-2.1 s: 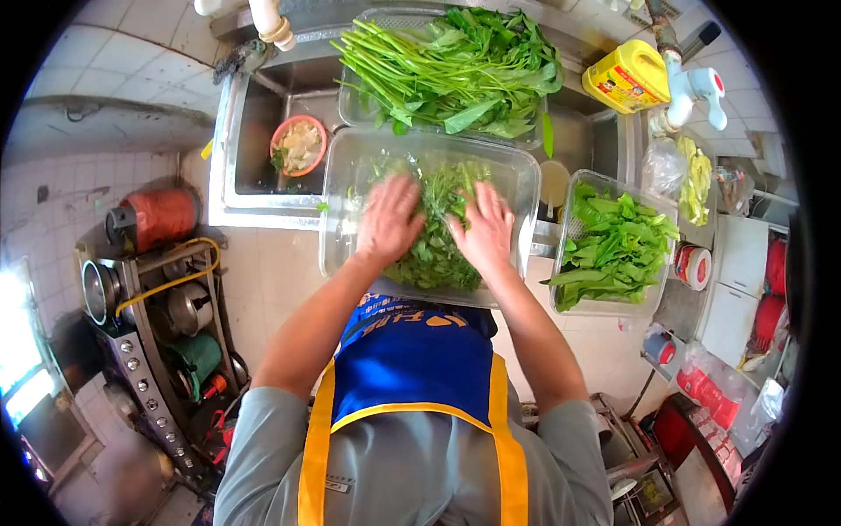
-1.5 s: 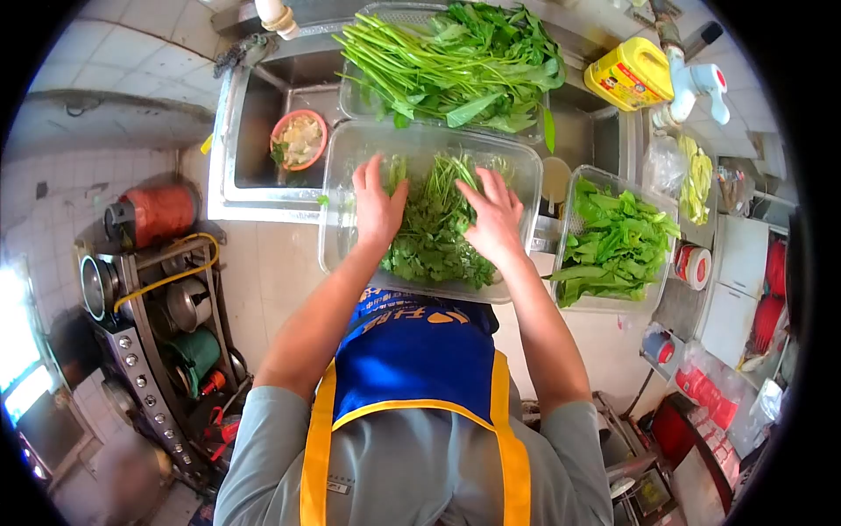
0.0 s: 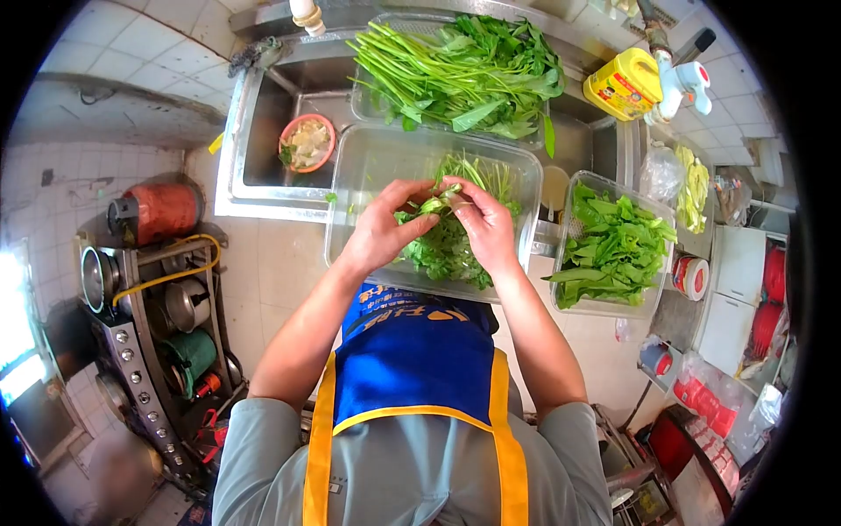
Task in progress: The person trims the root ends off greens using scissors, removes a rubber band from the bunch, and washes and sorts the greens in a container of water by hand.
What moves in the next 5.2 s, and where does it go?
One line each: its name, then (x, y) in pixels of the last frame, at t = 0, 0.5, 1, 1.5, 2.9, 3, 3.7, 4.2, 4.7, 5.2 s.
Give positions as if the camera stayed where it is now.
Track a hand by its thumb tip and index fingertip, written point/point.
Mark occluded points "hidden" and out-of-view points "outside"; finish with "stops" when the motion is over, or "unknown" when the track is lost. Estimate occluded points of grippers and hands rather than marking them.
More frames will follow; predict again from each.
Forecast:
bunch of cilantro: (428, 231) (419, 233) (408, 227) (405, 234) (393, 232) (398, 225) (383, 216) (345, 200) (374, 190) (374, 190)
bunch of cilantro: (481, 197) (481, 197) (481, 197) (481, 197) (481, 197) (481, 197) (481, 197) (455, 224) (463, 226) (466, 224)
left hand: (435, 216)/(432, 184) (427, 200)/(425, 190) (381, 168)/(387, 178) (408, 203)/(405, 195) (319, 161)/(314, 160) (293, 163)/(294, 162) (368, 197)/(372, 186) (329, 159)/(331, 151) (427, 201)/(426, 193) (423, 206)/(419, 200)
right hand: (452, 200)/(446, 178) (439, 209)/(434, 183) (429, 207)/(422, 187) (418, 214)/(416, 190) (392, 210)/(388, 209) (401, 188)/(398, 189) (447, 221)/(441, 201) (476, 226)/(471, 217) (465, 217)/(463, 203) (488, 220)/(491, 210)

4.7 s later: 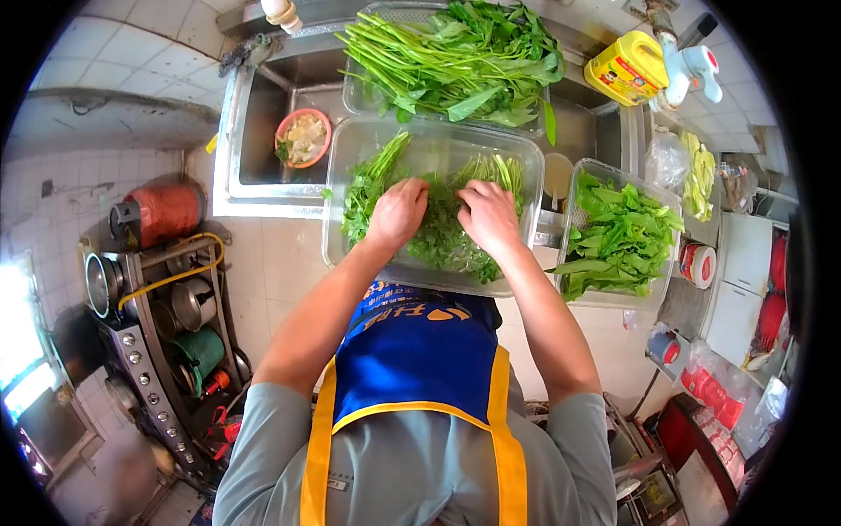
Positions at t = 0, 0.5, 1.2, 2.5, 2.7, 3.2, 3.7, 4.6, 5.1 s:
bunch of cilantro: (368, 187) (368, 187) (368, 187) (374, 214) (385, 212) (394, 211) (389, 212) (380, 214) (382, 215)
bunch of cilantro: (461, 220) (465, 217) (473, 207) stops
left hand: (424, 195)/(423, 186) (420, 199)/(416, 193) (292, 152)/(287, 139) (386, 166)/(383, 168) (387, 168)/(384, 165) (380, 161)/(374, 155) (408, 180)/(406, 173) (397, 174)/(401, 176) (408, 184)/(411, 183)
right hand: (465, 209)/(463, 195) (489, 212)/(491, 201) (424, 193)/(421, 178) (408, 177)/(409, 183) (427, 179)/(422, 187) (430, 171)/(428, 178) (424, 170)/(416, 169) (415, 186)/(417, 196) (416, 184)/(417, 195)

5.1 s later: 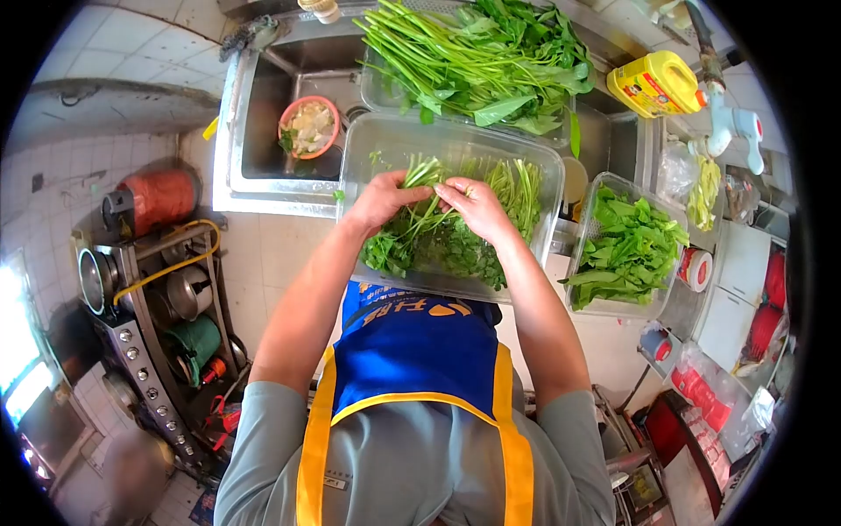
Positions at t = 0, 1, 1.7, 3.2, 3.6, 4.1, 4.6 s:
bunch of cilantro: (405, 224) (400, 224) (401, 233) (389, 198) stops
bunch of cilantro: (497, 218) (497, 218) (487, 221) (474, 220) (472, 228) stops
left hand: (431, 191)/(432, 187) (415, 180)/(418, 180) (413, 174)/(395, 146) (456, 199)/(442, 169) (470, 196)/(467, 192) (460, 199)/(458, 191) (447, 190)/(450, 186)
right hand: (438, 190)/(438, 200) (432, 183)/(429, 184) (443, 174)/(468, 143) (489, 204)/(515, 177) (483, 193)/(478, 184) (480, 195)/(476, 188) (484, 194)/(481, 190)

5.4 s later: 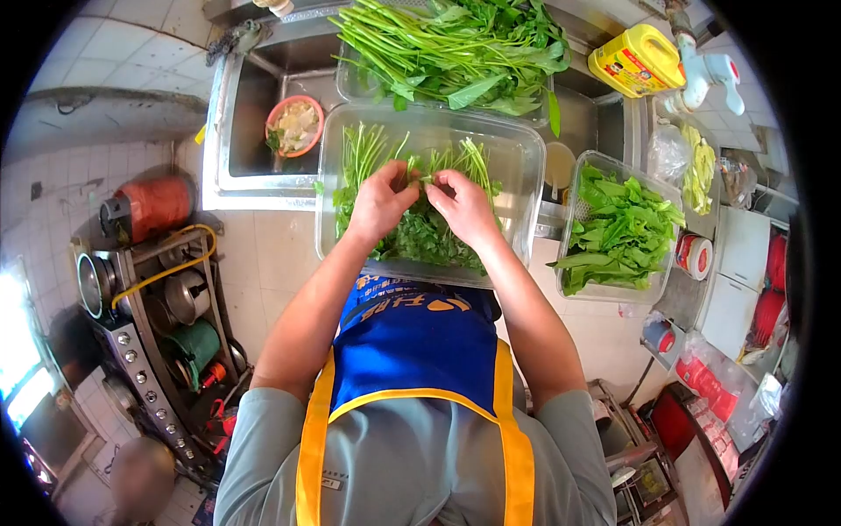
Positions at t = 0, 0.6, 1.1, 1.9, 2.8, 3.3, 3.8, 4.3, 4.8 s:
bunch of cilantro: (355, 178) (355, 178) (355, 178) (355, 178) (355, 178) (355, 178) (364, 198) (364, 184) (365, 180)
left hand: (417, 186)/(413, 177) (407, 175)/(413, 163) (390, 188)/(391, 176) (354, 146)/(358, 148) (286, 142)/(286, 134) (340, 156)/(334, 150) (386, 179)/(381, 143) (417, 191)/(412, 162) (440, 197)/(441, 171)
right hand: (425, 191)/(433, 184) (417, 182)/(421, 174) (406, 187)/(405, 182) (399, 190)/(401, 186) (401, 182)/(407, 145) (392, 177)/(381, 192) (436, 200)/(449, 166) (457, 201)/(468, 174) (476, 187)/(496, 158)

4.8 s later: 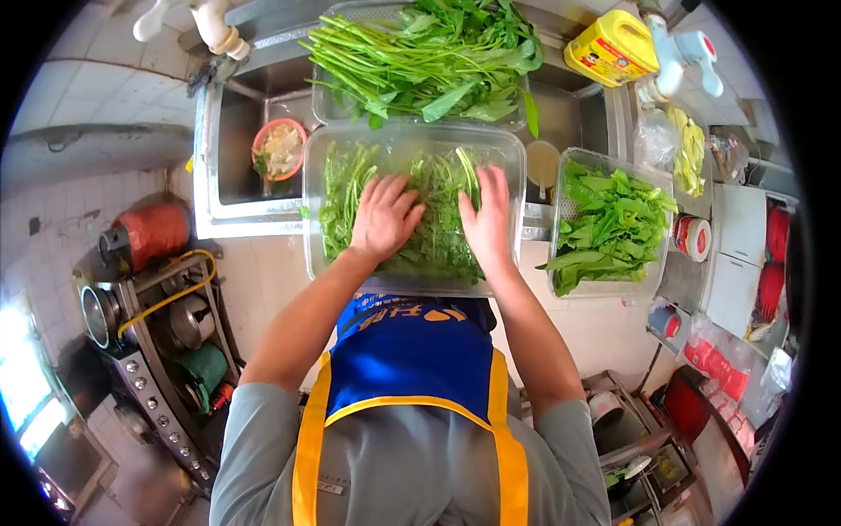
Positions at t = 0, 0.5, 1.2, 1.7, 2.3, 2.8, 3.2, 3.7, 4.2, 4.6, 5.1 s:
bunch of cilantro: (440, 217) (435, 223) (427, 231) (427, 232) (429, 238) (427, 229) (426, 233) (433, 233) (430, 225) (418, 226) (416, 224)
left hand: (423, 211)/(421, 185) (429, 181)/(431, 184) (431, 188)/(432, 185) (429, 188)/(427, 186) (447, 191)/(440, 188) (413, 181)/(404, 186) (431, 193)/(423, 199) (420, 175)/(407, 152) (419, 203)/(404, 176) (391, 201)/(380, 172) (386, 190)/(378, 162)
right hand: (457, 197)/(475, 166) (458, 182)/(452, 177) (440, 194)/(439, 191) (435, 201)/(435, 194) (443, 203)/(430, 200) (481, 187)/(471, 186) (435, 209)/(433, 202) (465, 201)/(478, 178) (447, 215)/(456, 188) (421, 206)/(439, 170) (430, 194)/(443, 162)

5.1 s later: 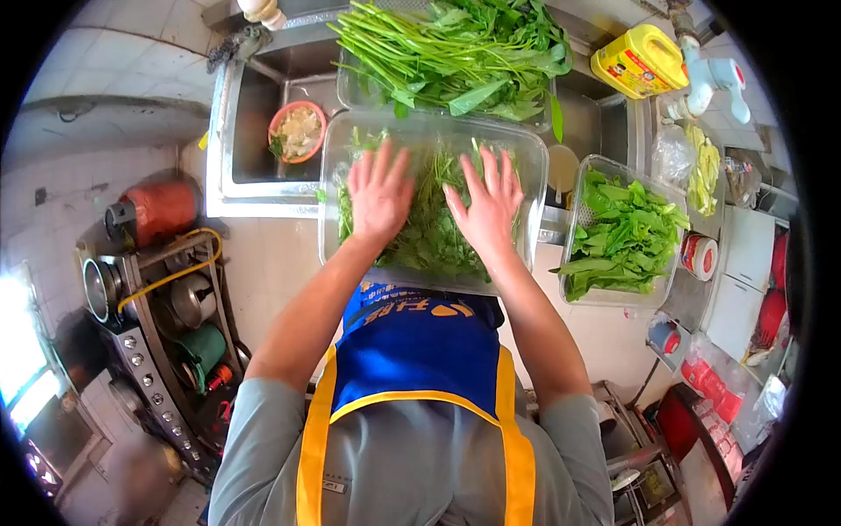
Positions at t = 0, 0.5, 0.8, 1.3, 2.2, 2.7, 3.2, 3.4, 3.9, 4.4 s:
left hand: (406, 180)/(400, 151) (421, 185)/(420, 165) (404, 199)/(410, 182) (421, 184)/(424, 165) (400, 180)/(398, 179) (418, 172)/(413, 162) (430, 175)/(432, 176) (422, 175)/(423, 178) (427, 178)/(427, 178) (435, 177)/(436, 169)
right hand: (451, 188)/(467, 157) (451, 196)/(461, 167) (456, 193)/(468, 173) (452, 186)/(456, 174) (432, 204)/(432, 197) (443, 175)/(452, 160) (451, 183)/(450, 176) (457, 180)/(454, 176) (452, 187)/(453, 190) (449, 187)/(449, 196)

